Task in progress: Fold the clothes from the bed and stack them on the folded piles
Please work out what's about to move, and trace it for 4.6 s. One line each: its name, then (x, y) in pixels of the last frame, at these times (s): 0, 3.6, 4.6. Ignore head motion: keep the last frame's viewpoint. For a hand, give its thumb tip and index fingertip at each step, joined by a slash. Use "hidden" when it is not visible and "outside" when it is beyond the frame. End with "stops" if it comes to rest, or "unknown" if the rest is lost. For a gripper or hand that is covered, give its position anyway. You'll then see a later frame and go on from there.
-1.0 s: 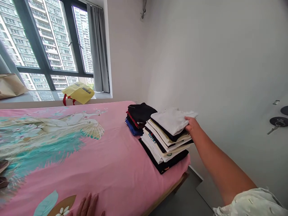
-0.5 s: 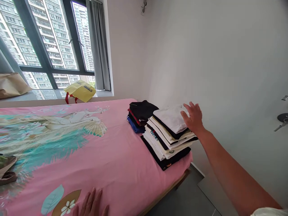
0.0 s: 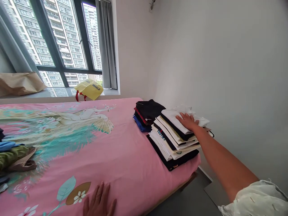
right hand: (176, 117)/(181, 114) outside outside

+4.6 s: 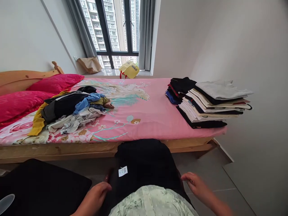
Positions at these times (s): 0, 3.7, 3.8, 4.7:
black T-shirt with red heart print: (144, 165) (144, 156) (139, 144) (131, 132)
right hand: (184, 177)/(181, 181) (158, 135)/(155, 131) (174, 127)/(170, 128) unknown

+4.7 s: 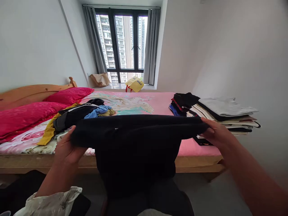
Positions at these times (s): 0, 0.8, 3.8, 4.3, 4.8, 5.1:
black T-shirt with red heart print: (137, 147) (149, 139) (172, 168) (190, 160) (179, 127) (146, 136)
left hand: (79, 131)/(84, 123) (186, 201)/(183, 182) unknown

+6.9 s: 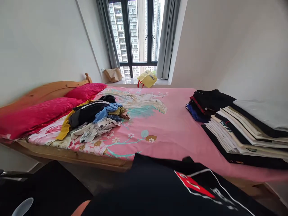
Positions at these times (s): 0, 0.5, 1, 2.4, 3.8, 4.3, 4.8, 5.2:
black T-shirt with red heart print: (171, 135) (178, 113) (161, 140) (161, 142) (158, 143) (148, 142) (153, 137) (162, 137)

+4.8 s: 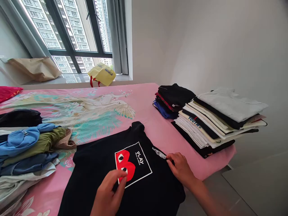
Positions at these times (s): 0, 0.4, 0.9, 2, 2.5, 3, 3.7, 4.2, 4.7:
black T-shirt with red heart print: (124, 177) (135, 170) (132, 167) (130, 163) (131, 165) (136, 171) (132, 168) (127, 183) (127, 183)
right hand: (169, 159)/(167, 159) (172, 162)/(166, 157) (174, 163)/(172, 163) (174, 167)/(176, 159) (175, 166)/(176, 164) (177, 169)/(177, 173) (178, 163)/(174, 159) (158, 170)/(155, 156) (194, 196)/(195, 191)

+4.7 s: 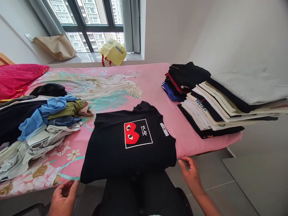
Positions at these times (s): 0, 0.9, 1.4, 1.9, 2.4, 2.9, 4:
black T-shirt with red heart print: (128, 144) (131, 172) (138, 172) (147, 171) (139, 142) (140, 147) (140, 152)
left hand: (76, 181)/(72, 180) outside unknown
right hand: (180, 160)/(183, 158) (193, 182)/(184, 176) unknown

